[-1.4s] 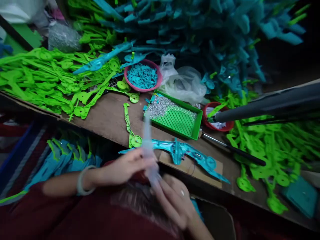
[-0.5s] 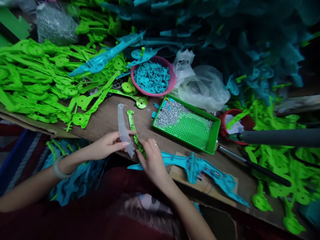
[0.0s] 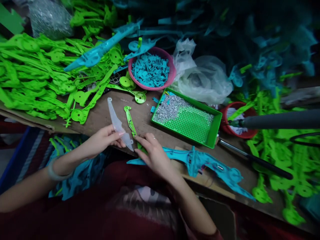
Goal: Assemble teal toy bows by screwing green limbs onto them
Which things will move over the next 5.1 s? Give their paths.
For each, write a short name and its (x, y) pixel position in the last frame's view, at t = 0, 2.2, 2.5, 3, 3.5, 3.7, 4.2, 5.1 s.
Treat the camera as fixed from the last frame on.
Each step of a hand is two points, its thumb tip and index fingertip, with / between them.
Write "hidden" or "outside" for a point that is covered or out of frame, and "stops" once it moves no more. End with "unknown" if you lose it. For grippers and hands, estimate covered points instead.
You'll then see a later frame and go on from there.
translucent plastic blade insert: (119, 125) (121, 132) (121, 132) (121, 132) (121, 132) (121, 132) (123, 135) (128, 143)
green bow limb half: (133, 127) hidden (136, 157) (136, 157) hidden hidden hidden hidden
green bow limb cover: hidden outside (150, 153) (136, 124) (138, 135) (137, 135) (138, 136) (135, 141)
left hand: (126, 134)/(126, 137) (28, 105)/(32, 74) (134, 211)/(135, 201) (147, 146)/(149, 135) (129, 150)/(136, 147) (130, 150)/(137, 148) (129, 146)/(131, 136) (133, 115)/(130, 118)

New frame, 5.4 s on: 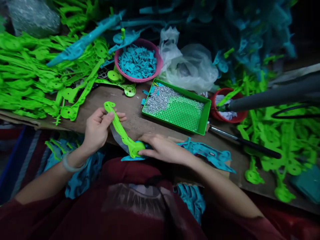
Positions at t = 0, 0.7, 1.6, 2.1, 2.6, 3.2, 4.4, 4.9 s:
translucent plastic blade insert: (117, 135) (115, 134) (116, 137) (120, 131) (130, 126) stops
green bow limb cover: (122, 131) (119, 132) (121, 133) (125, 127) (136, 128) stops
grey electric screwdriver: (273, 97) (273, 97) (273, 97) (273, 97) outside (278, 58) (245, 123) (261, 129)
left hand: (115, 110)/(114, 110) (129, 141)/(129, 137) (110, 115)/(112, 114) (119, 101)/(119, 104) (174, 129)/(180, 119) (160, 137)/(167, 127) (146, 152)/(153, 149) (145, 153)/(151, 147)
right hand: (138, 154)/(138, 145) (139, 152)/(142, 149) (124, 151)/(130, 148) (130, 144)/(132, 138) (259, 105)/(277, 94) (214, 78)/(231, 66) (210, 117)/(222, 100) unknown

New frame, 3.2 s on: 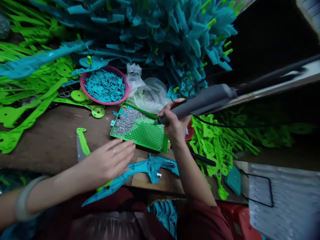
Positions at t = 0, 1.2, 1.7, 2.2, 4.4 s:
grey electric screwdriver: (198, 105) (149, 153) (158, 158) (167, 163) hidden
left hand: (126, 164)/(133, 152) (112, 182)/(120, 177) (111, 184)/(117, 176) (111, 183)/(121, 177) (114, 189)/(123, 186)
right hand: (164, 113)/(174, 105) (158, 153)/(165, 139) unknown

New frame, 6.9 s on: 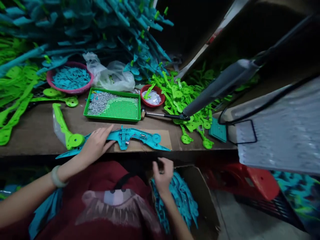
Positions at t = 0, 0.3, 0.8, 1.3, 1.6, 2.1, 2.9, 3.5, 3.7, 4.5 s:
thin red wire with LED: hidden (146, 158) (185, 129) (173, 130) (165, 131) (148, 134) (122, 154) hidden hidden hidden
green bow limb half: hidden hidden hidden hidden (195, 77) (149, 135) (120, 155) (107, 172) (115, 168) (125, 142)
left hand: (116, 139)/(116, 125) (109, 140)/(115, 133) (108, 142)/(114, 134) (178, 94)/(184, 95) (189, 93)/(190, 96) (149, 153)/(142, 146) (119, 167)/(120, 167) (127, 166)/(116, 176) (130, 160)/(126, 169) (130, 145)/(127, 152)
right hand: (157, 159)/(161, 158) (150, 166)/(150, 163) (201, 126)/(202, 122) (168, 134)/(163, 129) (179, 130)/(176, 131) (154, 129)/(148, 129) (124, 153)/(124, 157) (123, 160)/(120, 162) (123, 156)/(123, 159) (146, 143)/(145, 145)

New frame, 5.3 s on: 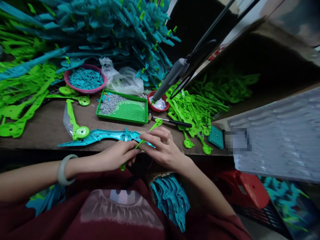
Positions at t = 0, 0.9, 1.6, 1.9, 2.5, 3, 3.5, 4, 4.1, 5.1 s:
thin red wire with LED: (143, 157) (147, 152) (148, 156) (148, 154) (150, 155) (153, 154) (158, 147) (161, 141) (167, 146) (161, 143)
green bow limb half: (142, 141) (144, 141) (144, 145) (145, 149) (149, 150) (153, 149) (216, 145) (177, 137) (177, 141) (167, 138)
left hand: (140, 150)/(135, 158) (144, 144)/(138, 157) (142, 149)/(136, 156) (144, 152)/(136, 163) (146, 153)/(143, 158) (150, 152)/(146, 159) (175, 143)/(170, 118) (159, 146)/(160, 146) (162, 148)/(162, 148) (154, 147)/(153, 149)
right hand: (145, 151)/(141, 147) (152, 140)/(147, 141) (151, 147)/(147, 146) (151, 148)/(148, 146) (154, 147)/(157, 147) (158, 148)/(153, 145) (221, 151)/(218, 141) (191, 136)/(188, 135) (187, 137)/(184, 137) (171, 140)/(171, 137)

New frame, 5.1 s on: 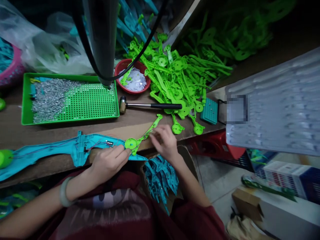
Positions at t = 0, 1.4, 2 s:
thin red wire with LED: (138, 142) (132, 142) (126, 141)
left hand: (128, 152)/(128, 153) (122, 143)/(120, 147) (118, 141)/(116, 144)
right hand: (152, 134)/(152, 130) (138, 140)/(141, 140) (132, 151)/(128, 146)

